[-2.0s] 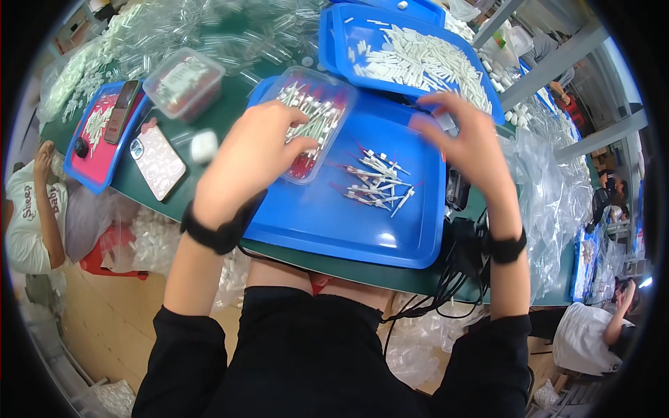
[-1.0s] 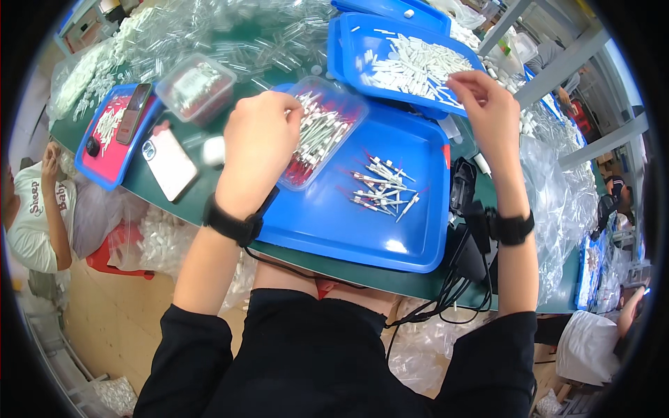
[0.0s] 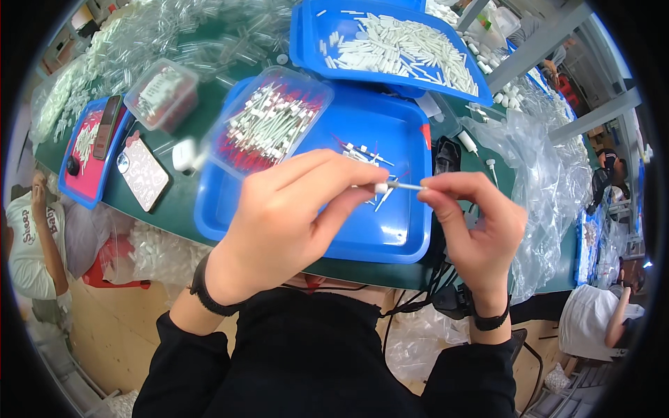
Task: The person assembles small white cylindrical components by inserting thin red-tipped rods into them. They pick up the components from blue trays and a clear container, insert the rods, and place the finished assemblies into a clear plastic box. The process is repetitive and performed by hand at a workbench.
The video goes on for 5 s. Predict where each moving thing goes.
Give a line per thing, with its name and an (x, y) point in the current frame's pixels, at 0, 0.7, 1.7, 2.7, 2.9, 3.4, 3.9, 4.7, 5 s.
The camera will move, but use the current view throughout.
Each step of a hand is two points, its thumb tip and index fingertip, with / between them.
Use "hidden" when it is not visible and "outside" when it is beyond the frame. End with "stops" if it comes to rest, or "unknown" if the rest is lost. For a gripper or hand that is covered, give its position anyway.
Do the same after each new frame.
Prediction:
red-tipped rod with white collar: (385, 187) (366, 202) hidden hidden hidden hidden hidden hidden hidden
small white tube: (417, 188) (380, 202) hidden hidden hidden hidden hidden hidden hidden
red-tipped rod with white collar: hidden hidden (232, 126) (369, 218) (373, 222) (354, 193) hidden hidden hidden
small white tube: hidden hidden (425, 65) (393, 219) (386, 221) (367, 197) hidden hidden hidden
red-tipped rod with white collar: hidden hidden hidden hidden hidden hidden hidden (405, 143) (405, 202)
left hand: (357, 191)/(378, 173) (335, 199)/(345, 173) (231, 132)/(232, 120) (346, 217)/(358, 205) (353, 219)/(364, 208) (342, 217)/(345, 180) (278, 140)/(271, 140) (352, 201)/(356, 190) (375, 216)/(390, 178)
right hand: (425, 194)/(433, 186) (375, 212)/(377, 183) (432, 65)/(430, 56) (398, 218)/(401, 210) (389, 221)/(393, 214) (368, 207)/(368, 187) (427, 74)/(433, 77) (390, 185)/(377, 167) (402, 231)/(392, 231)

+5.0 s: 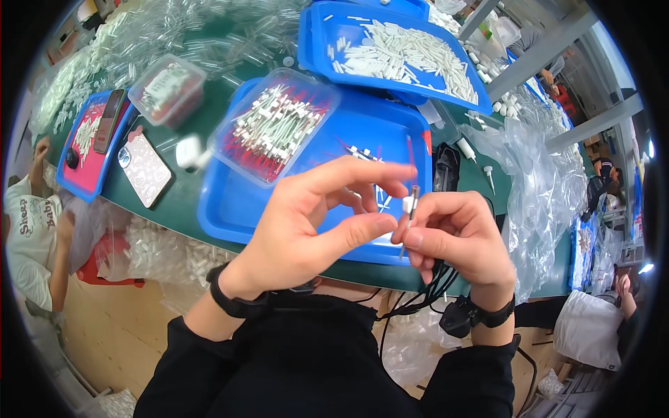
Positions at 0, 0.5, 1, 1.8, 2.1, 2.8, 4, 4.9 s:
red-tipped rod with white collar: (410, 204) (369, 216) (350, 199) (369, 229) (362, 223) hidden hidden hidden
small white tube: hidden hidden (410, 232) (384, 228) hidden hidden hidden hidden
small white tube: hidden hidden hidden hidden hidden hidden (440, 201) (400, 210)
left hand: (381, 217)/(396, 181) (366, 228)/(366, 202) (348, 203)/(337, 185) (361, 234)/(359, 225) (358, 237)/(360, 204) (263, 143)/(263, 135) (327, 201)/(369, 187) (353, 220)/(377, 200)
right hand: (407, 232)/(397, 232) (399, 242)/(386, 234) (405, 235)/(404, 224) (385, 227)/(389, 211) (371, 225)/(363, 190) (420, 79)/(426, 82) (434, 206)/(434, 191) (402, 219)/(409, 207)

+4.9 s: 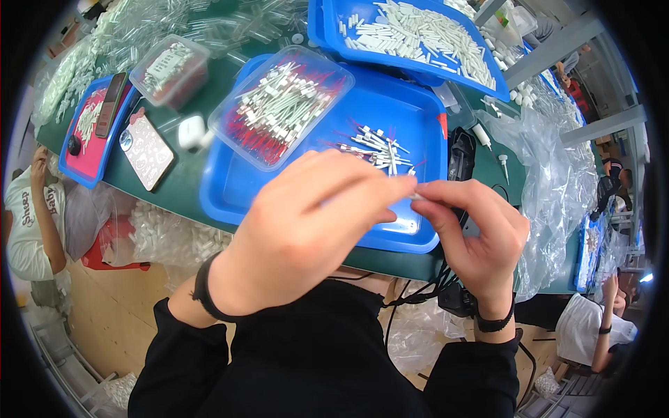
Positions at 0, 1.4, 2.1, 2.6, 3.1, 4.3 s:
red-tipped rod with white collar: (410, 195) (376, 225) (377, 226) (374, 159) hidden hidden
small white tube: (419, 196) (386, 222) (386, 227) (393, 163) hidden hidden
left hand: (369, 205)/(397, 184) (332, 215)/(353, 211) (325, 220)/(350, 216) (323, 174)/(322, 140) (284, 122)/(278, 119) (293, 89)/(295, 61)
right hand: (421, 205)/(429, 193) (383, 225)/(396, 211) (380, 229)/(389, 214) (390, 175)/(389, 138) (449, 63)/(455, 65) (449, 63)/(448, 59)

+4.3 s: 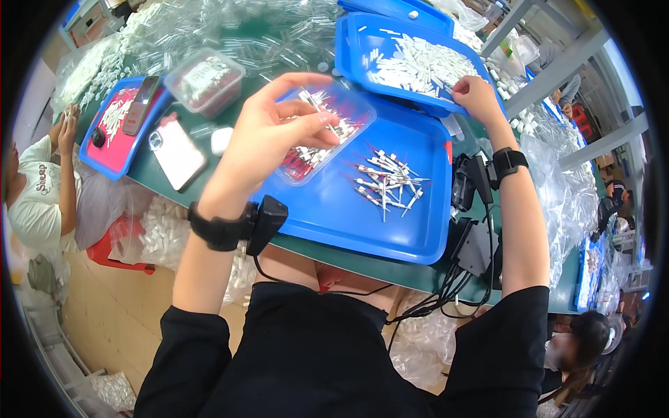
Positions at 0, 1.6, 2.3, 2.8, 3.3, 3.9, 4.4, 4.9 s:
red-tipped rod with white collar: (332, 130) (360, 315) (337, 373) (389, 260) (344, 210) stops
small white tube: hidden (384, 318) (344, 374) (398, 263) (356, 218) stops
red-tipped rod with white collar: hidden hidden hidden hidden hidden (291, 148) (338, 197) (349, 242)
small white tube: hidden hidden hidden hidden hidden hidden (407, 201) (409, 254)
left hand: (326, 112)/(327, 88) (350, 332)/(358, 322) (316, 373)/(324, 378) (308, 268)/(312, 239) (304, 148)/(303, 141) (289, 153)/(287, 144) (333, 203)/(337, 187) (335, 236)/(344, 231)
right hand: (455, 94)/(455, 90) (381, 327)/(386, 327) (334, 376)/(335, 383) (383, 275)/(393, 259) (456, 91)/(462, 90) (461, 97)/(465, 97) (416, 207)/(400, 189) (414, 260)/(401, 240)

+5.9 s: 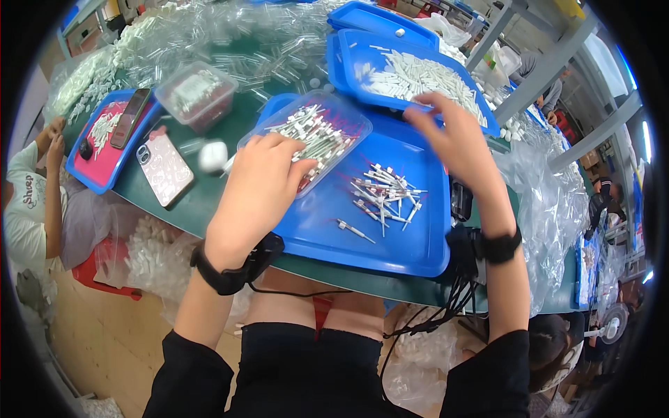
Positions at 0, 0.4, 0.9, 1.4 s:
red-tipped rod with white collar: hidden hidden (307, 150) (324, 175)
left hand: (304, 164)/(299, 146) (289, 162)/(290, 156) (302, 146)/(305, 140) (316, 155)/(336, 148)
right hand: (410, 119)/(418, 101) (426, 107)/(430, 104) (441, 122)/(438, 122) (440, 126)/(441, 120)

